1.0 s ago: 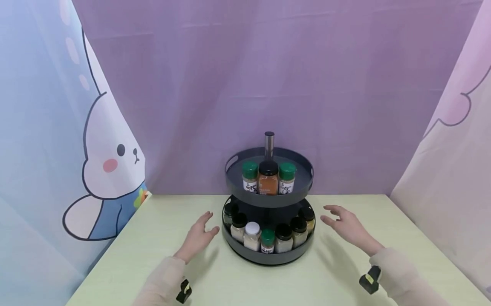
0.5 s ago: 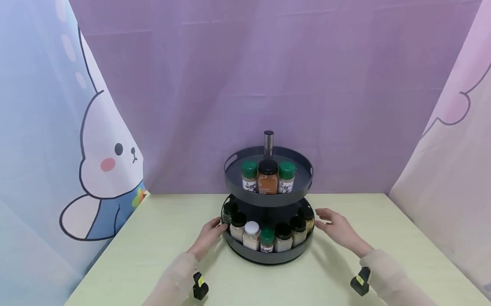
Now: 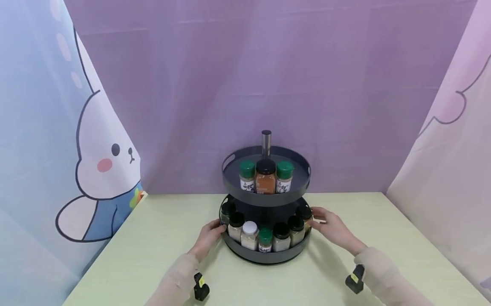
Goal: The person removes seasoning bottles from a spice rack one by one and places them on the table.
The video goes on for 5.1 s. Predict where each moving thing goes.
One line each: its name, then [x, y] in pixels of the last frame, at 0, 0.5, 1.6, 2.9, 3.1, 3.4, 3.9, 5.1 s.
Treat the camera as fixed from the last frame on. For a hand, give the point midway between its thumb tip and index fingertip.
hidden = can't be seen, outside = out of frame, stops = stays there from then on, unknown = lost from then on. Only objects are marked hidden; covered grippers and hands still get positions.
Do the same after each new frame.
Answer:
black-lidded jar of yellow seasoning: [304, 218] [304, 218] [303, 217] [304, 211] [305, 210] [305, 208] [312, 206] [345, 207]
right hand: [308, 215] [303, 217] [300, 222] [301, 211] [301, 210] [301, 205] [309, 203] [341, 203]

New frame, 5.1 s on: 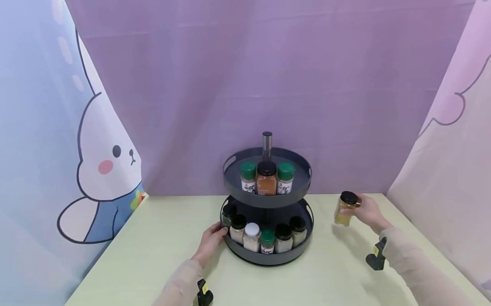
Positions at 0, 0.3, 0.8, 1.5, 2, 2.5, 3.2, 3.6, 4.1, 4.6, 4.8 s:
black-lidded jar of yellow seasoning: [345, 208] [352, 210] [358, 214] [356, 218] stops
right hand: [342, 205] [349, 207] [357, 211] [355, 214] [356, 215] [355, 214] [359, 207] [350, 197] [321, 209] [303, 220] [296, 226]

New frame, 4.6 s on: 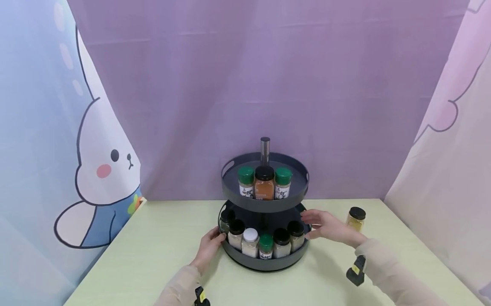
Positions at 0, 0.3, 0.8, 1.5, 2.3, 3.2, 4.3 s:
black-lidded jar of gray-green seasoning: [296, 235] [296, 235] [297, 235] [297, 235] [297, 235] [300, 227] [308, 220]
right hand: [301, 225] [295, 230] [289, 236] [288, 237] [288, 238] [291, 228] [302, 218]

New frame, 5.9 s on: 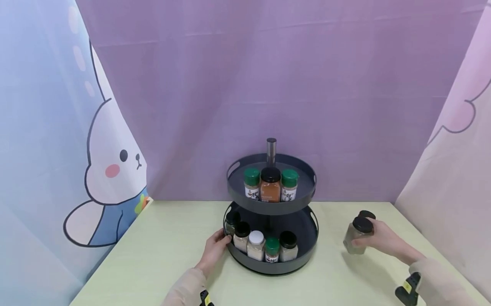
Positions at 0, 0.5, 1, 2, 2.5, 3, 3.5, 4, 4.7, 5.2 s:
black-lidded jar of gray-green seasoning: [358, 235] [366, 240] [371, 245] [377, 250] stops
right hand: [352, 235] [361, 238] [367, 243] [374, 247] [375, 247] [376, 247] [376, 247] [375, 240] [362, 222] [332, 224]

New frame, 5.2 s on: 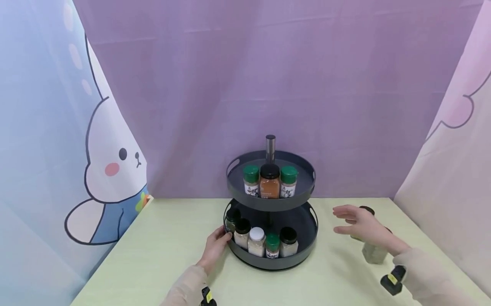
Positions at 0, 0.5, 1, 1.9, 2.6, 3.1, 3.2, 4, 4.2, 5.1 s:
black-lidded jar of pale gray seasoning: [288, 242] [288, 242] [288, 242] [288, 242] [288, 242] [289, 240] [289, 239] [297, 228] [302, 224] [332, 211]
right hand: [331, 219] [307, 226] [289, 236] [280, 242] [279, 241] [279, 239] [280, 238] [289, 227] [293, 224] [324, 209]

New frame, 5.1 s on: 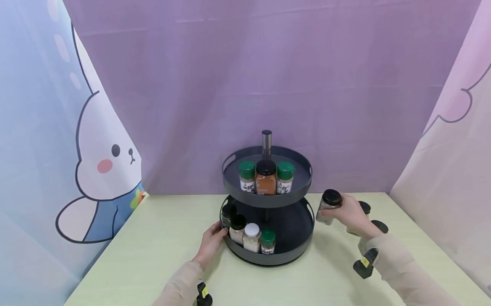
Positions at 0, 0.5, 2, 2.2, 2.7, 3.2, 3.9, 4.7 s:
black-lidded jar of pale gray seasoning: [328, 207] [336, 209] [336, 219] stops
right hand: [321, 205] [332, 209] [334, 218] [334, 218] [334, 218] [335, 219] [338, 209] [321, 201]

